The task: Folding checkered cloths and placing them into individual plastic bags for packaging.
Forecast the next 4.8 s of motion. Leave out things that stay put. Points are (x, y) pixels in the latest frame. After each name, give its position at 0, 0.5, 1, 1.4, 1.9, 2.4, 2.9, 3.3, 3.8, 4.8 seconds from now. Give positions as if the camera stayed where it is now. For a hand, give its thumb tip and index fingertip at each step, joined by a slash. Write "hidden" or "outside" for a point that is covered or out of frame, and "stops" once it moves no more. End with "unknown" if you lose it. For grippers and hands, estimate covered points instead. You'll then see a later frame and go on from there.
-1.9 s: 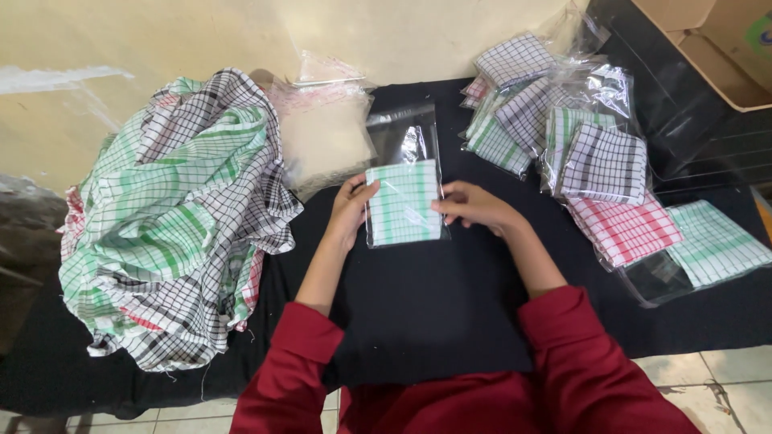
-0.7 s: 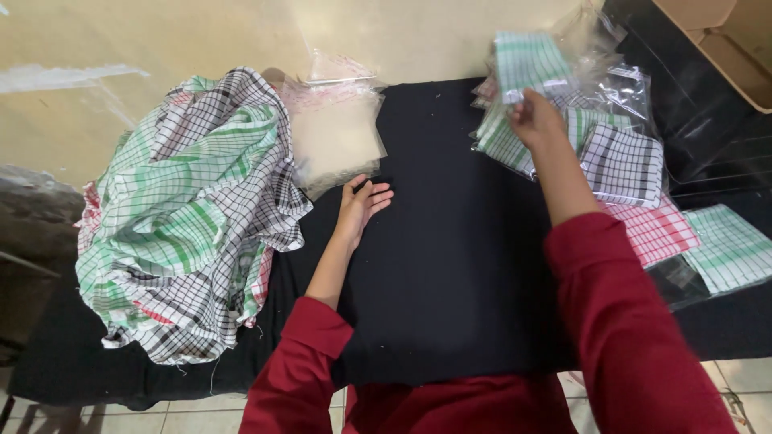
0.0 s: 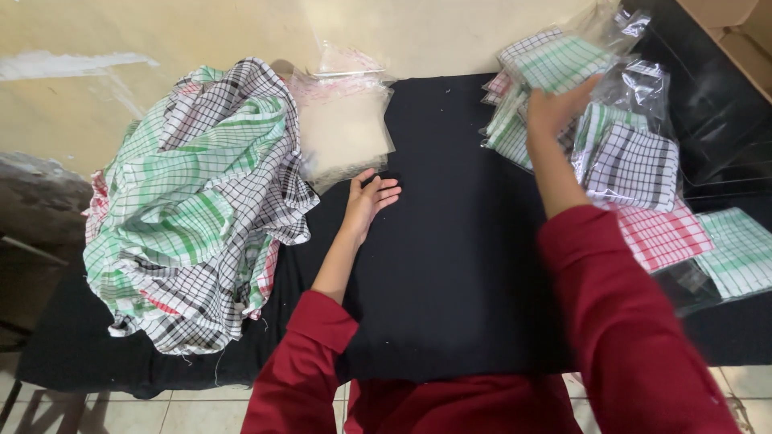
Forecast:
green and white checkered cloth: (200, 189) (200, 189) (197, 190) (247, 177) (337, 211) (388, 169) (424, 184) (439, 173) (443, 181) (446, 208)
left hand: (378, 177)/(375, 170) (308, 166)/(314, 158) (267, 169)/(265, 158) (336, 170)/(349, 154) (423, 201)/(426, 180) (382, 194)/(382, 172) (346, 168)/(347, 152) (390, 207)/(379, 198) (288, 150)/(300, 158) (356, 223)/(356, 234)
right hand: (538, 95)/(605, 75) (489, 135)/(485, 128) (446, 180)/(439, 177) (417, 193)/(419, 162) (432, 186)/(447, 182) (529, 122)/(536, 125) (566, 119)/(567, 135) (583, 116)/(580, 132) (609, 123)/(604, 133) (583, 174)/(585, 170)

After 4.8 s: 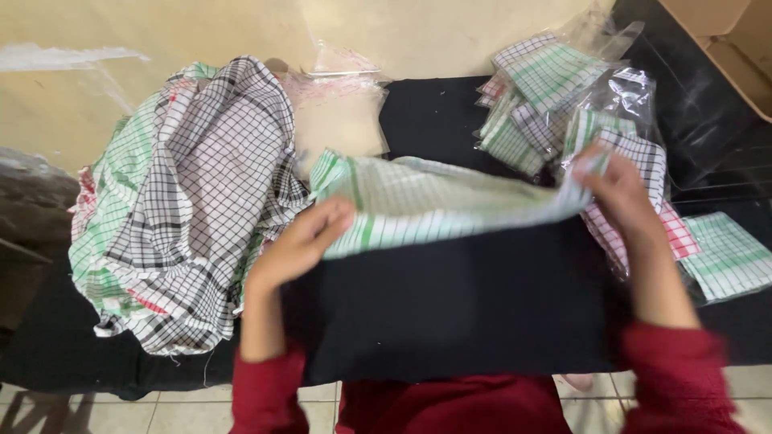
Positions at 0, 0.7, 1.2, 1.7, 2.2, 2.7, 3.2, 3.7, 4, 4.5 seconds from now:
green and white checkered cloth: (440, 205) (431, 294) (421, 295) (425, 269) (423, 261) (419, 255) (419, 257) (422, 255) stops
left hand: (350, 220)/(350, 231) (341, 232)/(311, 187) (294, 200)/(288, 193) (338, 184)/(327, 180) (305, 162)/(297, 142) (341, 153)/(329, 120) (341, 184)/(321, 164) (416, 242)/(402, 209) (336, 234)/(323, 207) (378, 299)/(365, 253)
right hand: (574, 174)/(576, 170) (452, 183)/(450, 181) (441, 166)/(437, 152) (498, 127)/(504, 123) (514, 123)/(518, 117) (494, 127)/(505, 96) (464, 175)/(468, 152) (419, 234)/(416, 200) (511, 206)/(522, 181) (513, 303)/(502, 297)

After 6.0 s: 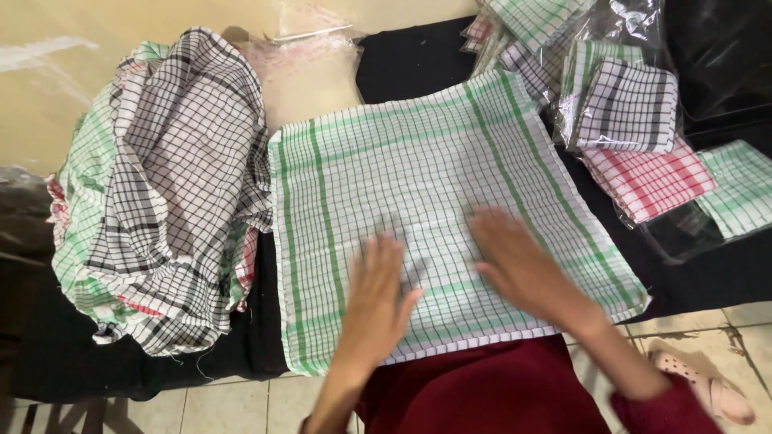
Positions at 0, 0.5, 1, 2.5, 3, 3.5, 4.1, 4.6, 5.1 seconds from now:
green and white checkered cloth: (422, 223) (426, 218) (421, 223) (437, 289) (434, 242) (426, 229) (426, 233) (424, 220) (424, 219)
left hand: (421, 285)/(401, 238) (332, 281)/(310, 246) (380, 369)/(369, 340) outside (268, 224)/(275, 225) (270, 200)/(268, 197) (267, 194)/(265, 193) (261, 179)/(257, 179) (368, 200)/(353, 173)
right hand: (470, 265)/(467, 215) (560, 231)/(573, 192) (611, 333)/(608, 307) (717, 333)/(699, 329) (590, 172)/(585, 179) (556, 140)/(555, 147) (527, 148)/(524, 143) (525, 134)/(526, 137) (430, 192)/(424, 160)

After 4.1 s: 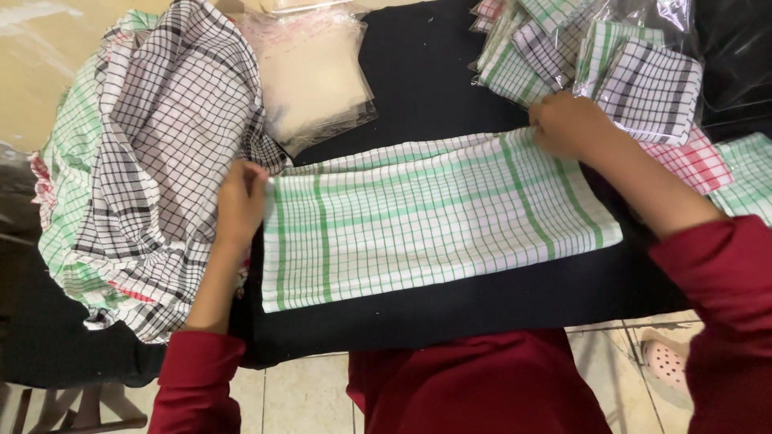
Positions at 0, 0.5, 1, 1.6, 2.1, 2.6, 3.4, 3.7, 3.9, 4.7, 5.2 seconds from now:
left hand: (267, 175)/(265, 174) (260, 160)/(256, 159) (374, 184)/(358, 154) (329, 212)/(302, 186) (417, 261)/(398, 211) (330, 274)/(294, 234) (282, 291)/(298, 275) (277, 285)/(291, 266) (270, 292)/(287, 269) (268, 218)/(284, 228) (280, 208)/(274, 218)
right hand: (541, 132)/(537, 127) (538, 118)/(539, 121) (438, 177)/(433, 142) (512, 163)/(526, 129) (453, 241)/(455, 195) (547, 228)/(562, 183) (598, 251)/(573, 227) (594, 243)/(572, 217) (606, 248)/(584, 228) (593, 173)/(606, 185) (581, 167)/(586, 164)

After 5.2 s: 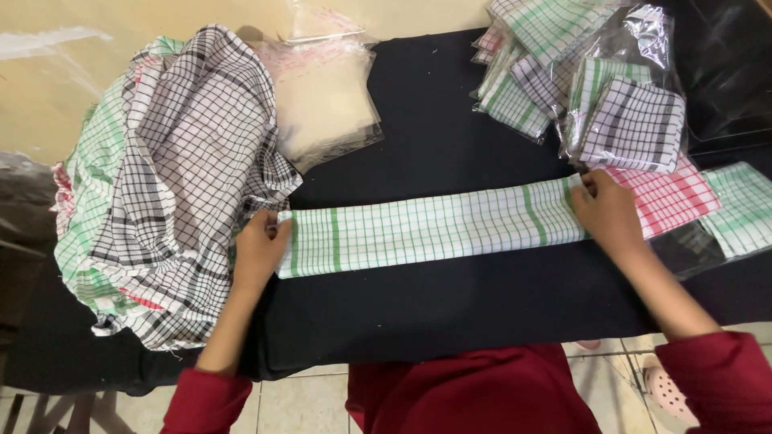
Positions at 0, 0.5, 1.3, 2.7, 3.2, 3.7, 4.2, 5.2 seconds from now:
green and white checkered cloth: (434, 229) (440, 228) (443, 227) (443, 226) (465, 221) (468, 223) stops
left hand: (289, 221)/(282, 231) (339, 205)/(337, 172) (388, 234)/(374, 199) (294, 261)/(289, 264) (383, 253)/(370, 222) (348, 274)/(361, 235) (349, 276)/(361, 236) (359, 243)/(348, 228)
right hand: (574, 189)/(579, 187) (524, 189)/(526, 163) (496, 228)/(499, 190) (414, 267)/(392, 230) (371, 222)/(380, 203) (385, 238)/(383, 214) (367, 271)/(363, 229) (370, 283)/(372, 225)

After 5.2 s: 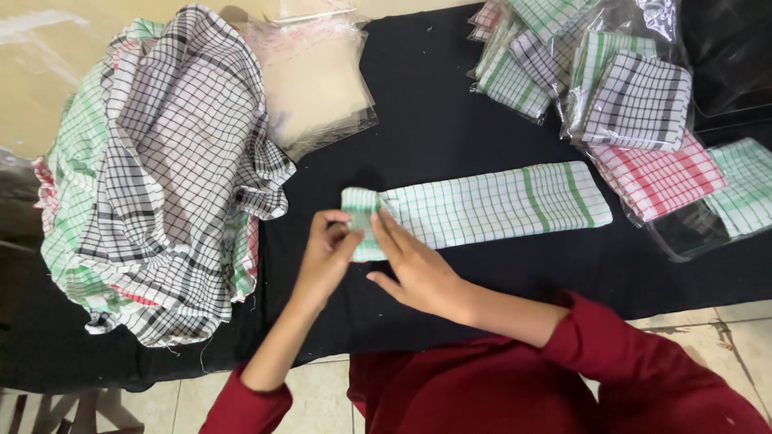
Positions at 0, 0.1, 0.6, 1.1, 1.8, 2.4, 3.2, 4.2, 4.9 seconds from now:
green and white checkered cloth: (474, 210) (484, 209) (504, 206) (505, 205) (510, 206) (513, 206) (514, 207) (512, 205) (506, 212)
left hand: (358, 234)/(347, 220) (380, 228)/(366, 210) (443, 261)/(444, 211) (446, 252)/(447, 211) (437, 249)/(454, 215) (455, 263)/(464, 224) (432, 186)/(419, 187) (452, 232)/(441, 188) (422, 223)/(402, 201)
right hand: (370, 275)/(371, 216) (377, 269)/(389, 204) (460, 220)/(440, 218) (446, 215)/(427, 209) (466, 187)/(465, 182) (472, 188)/(483, 161) (437, 231)/(449, 183) (456, 225)/(456, 187) (458, 242)/(455, 206)

